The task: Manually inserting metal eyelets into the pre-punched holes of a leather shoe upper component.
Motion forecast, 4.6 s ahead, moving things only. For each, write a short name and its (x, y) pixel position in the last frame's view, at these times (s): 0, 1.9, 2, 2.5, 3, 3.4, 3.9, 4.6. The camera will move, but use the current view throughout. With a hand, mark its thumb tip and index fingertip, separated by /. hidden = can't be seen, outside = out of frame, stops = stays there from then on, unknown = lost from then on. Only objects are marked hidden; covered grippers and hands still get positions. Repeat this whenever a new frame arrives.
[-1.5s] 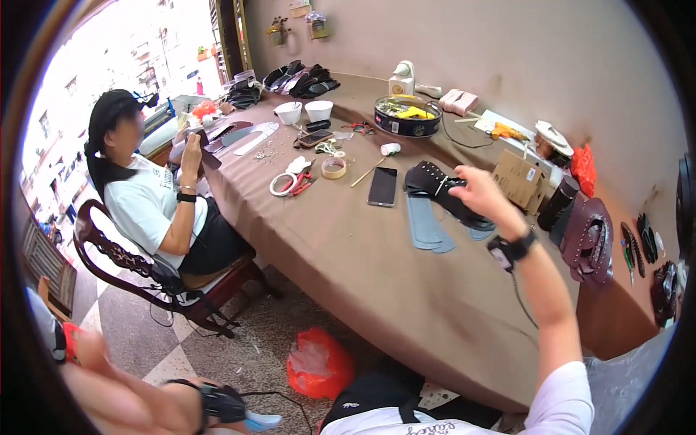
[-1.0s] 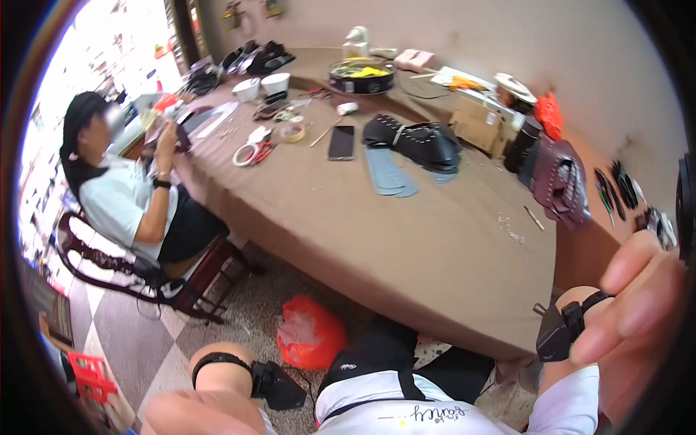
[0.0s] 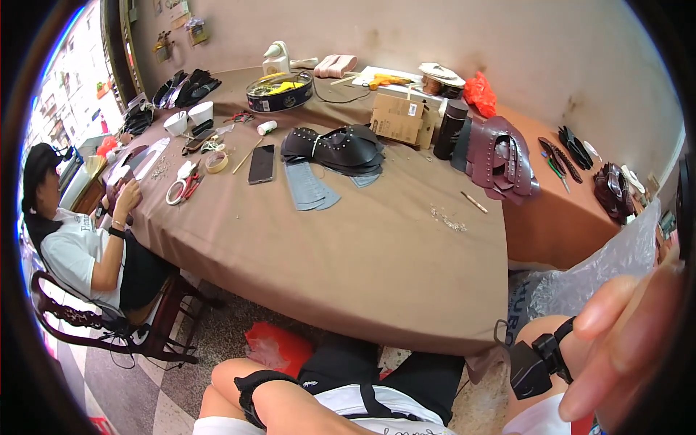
bundle of black studded leather uppers: (332, 148) (345, 103) (346, 101) (345, 116) stops
stack of grey U-shaped leather pieces: (307, 185) (307, 185) (307, 185) (315, 169) (317, 170) (330, 184) (325, 170) (326, 169)
large clear plastic sack: (582, 277) (582, 277) (582, 277) (582, 277) (582, 277) (582, 277) (582, 277) (587, 310)

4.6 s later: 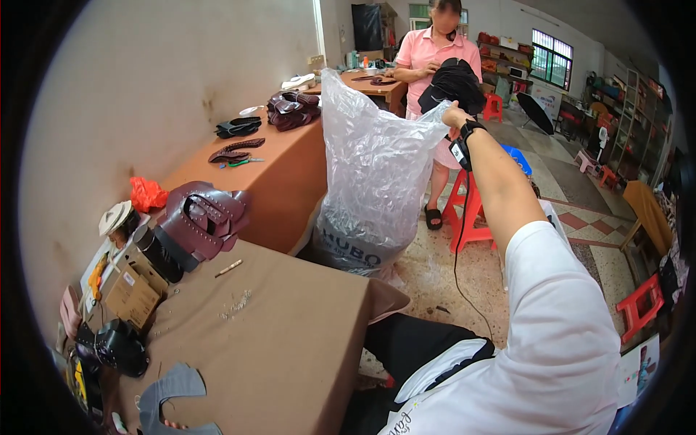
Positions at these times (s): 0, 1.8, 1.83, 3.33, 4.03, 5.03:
stack of grey U-shaped leather pieces: (165, 394) (180, 423) (181, 423) (166, 432) stops
large clear plastic sack: (372, 179) (370, 195) stops
left hand: (167, 428)/(168, 419) outside/(160, 425) outside/(160, 425) outside outside outside
right hand: (443, 102)/(453, 130) (169, 425)/(160, 403) (171, 426)/(162, 404) outside outside outside

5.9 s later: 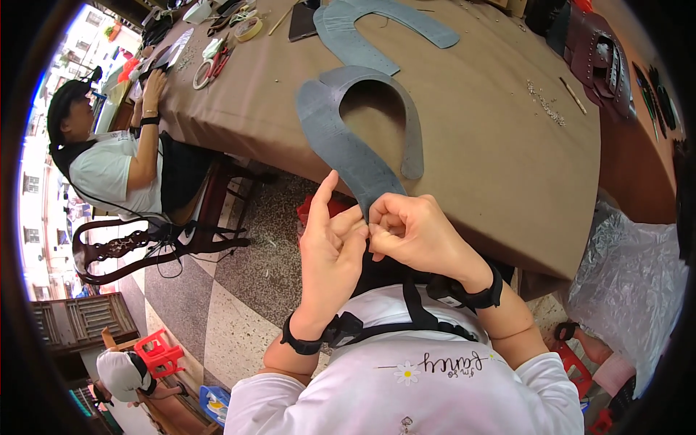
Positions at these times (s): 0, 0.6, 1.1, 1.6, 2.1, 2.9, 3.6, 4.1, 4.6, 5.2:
U-shaped leather upper, grey and maroon: (321, 102) (320, 102) (317, 94) (316, 99) (313, 111) (309, 99) (310, 103) (320, 105) (323, 106) (353, 163)
clear plastic backing film: hidden hidden hidden hidden hidden hidden hidden (339, 166) (376, 135) (421, 100)
left hand: (361, 230)/(336, 176) (356, 222)/(327, 173) (357, 212)/(319, 171) (353, 222)/(308, 177) (337, 227)/(293, 188) (334, 216)/(290, 180) (307, 224)/(258, 192) (303, 238)/(257, 203) (333, 206)/(319, 165) (271, 248)/(278, 209)
right hand: (374, 232)/(379, 229) (377, 225)/(380, 224) (377, 208)/(387, 197) (367, 202)/(382, 204) (342, 224)/(356, 212) (335, 202)/(342, 203) (312, 209)/(325, 196) (354, 146)/(363, 143) (312, 195)/(322, 190) (505, 14)/(502, 25)

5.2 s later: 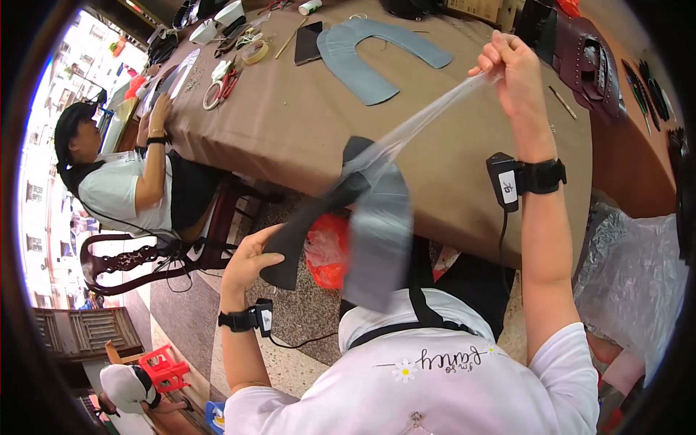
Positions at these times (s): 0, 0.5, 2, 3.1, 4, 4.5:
U-shaped leather upper, grey and maroon: (359, 179) (353, 208) (329, 124) (344, 114) (308, 112) (308, 112)
U-shaped leather upper, grey and maroon: hidden hidden hidden hidden (425, 72) (342, 147)
clear plastic backing film: (419, 120) (396, 200) (611, 291) (542, 271) (440, 246) (435, 271)
left hand: (283, 261)/(290, 224) (355, 203)/(349, 180) (299, 100)/(305, 98) (347, 66)/(327, 69) (396, 88)/(412, 101) (341, 126)/(366, 152)
right hand: (491, 33)/(489, 44) (389, 170)/(409, 144) (641, 360)/(644, 355) (538, 244)/(544, 262) (396, 182)/(382, 176) (380, 257)/(379, 256)

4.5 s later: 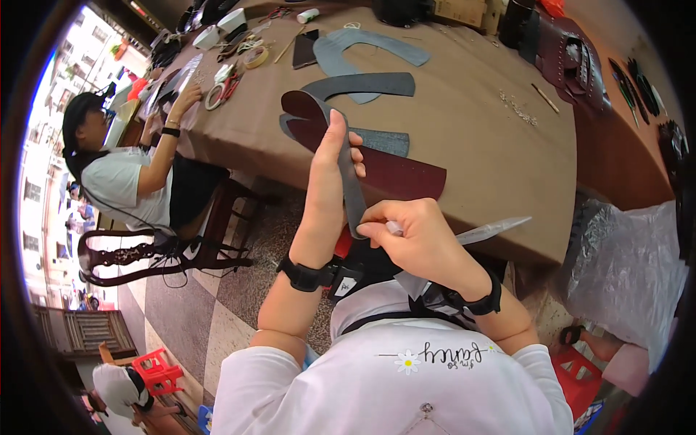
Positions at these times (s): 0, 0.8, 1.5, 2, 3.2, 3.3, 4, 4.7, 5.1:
U-shaped leather upper, grey and maroon: (332, 130) (349, 97) (357, 100) (370, 109) (379, 115) (379, 116) (380, 116) (362, 133) (395, 174)
clear plastic backing film: (419, 245) (418, 238) (412, 230) (409, 208) (404, 212) (403, 213) (403, 216) (427, 196) (432, 162)
left hand: (331, 113)/(354, 139) (391, 124)/(367, 115) (392, 121)/(376, 121) (376, 123)/(383, 152) (367, 189)/(373, 181) (365, 188)/(372, 180) (368, 192)/(375, 189) (313, 182)/(318, 176) (345, 192)/(334, 162)
right hand: (366, 230)/(365, 231) (374, 218)/(373, 231) (371, 212)/(370, 225) (377, 199)/(372, 203) (371, 180)/(376, 184) (371, 182)/(375, 185) (380, 189)/(387, 191) (418, 171)/(428, 189) (444, 119)/(440, 140)

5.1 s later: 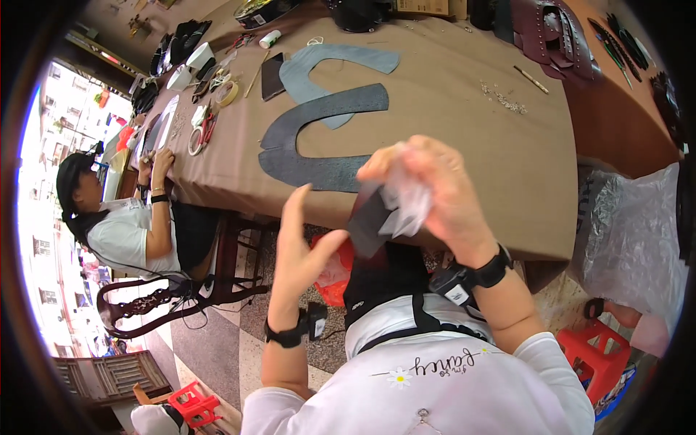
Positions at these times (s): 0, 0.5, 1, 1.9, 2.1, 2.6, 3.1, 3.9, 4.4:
U-shaped leather upper, grey and maroon: (368, 223) (274, 244) (315, 143) (359, 155) (363, 155) (380, 154) (385, 151) (377, 162) (335, 183)
clear plastic backing film: (406, 201) (460, 225) (495, 237) (411, 207) (411, 209) (410, 203) (426, 203) (432, 189) (459, 156)
left hand: (331, 230)/(315, 202) (243, 246)/(243, 235) (248, 173)/(266, 157) (362, 225)/(370, 179) (372, 227)/(382, 196) (392, 219)/(400, 204) (391, 209)/(396, 192) (384, 202)/(397, 188) (314, 196)/(331, 197)
right hand: (413, 149)/(412, 175) (466, 224)/(483, 212) (492, 224)/(497, 216) (412, 202)/(408, 177) (409, 216)/(407, 191) (412, 201)/(419, 190) (414, 202)/(414, 187) (399, 181)/(420, 172) (458, 136)/(469, 136)

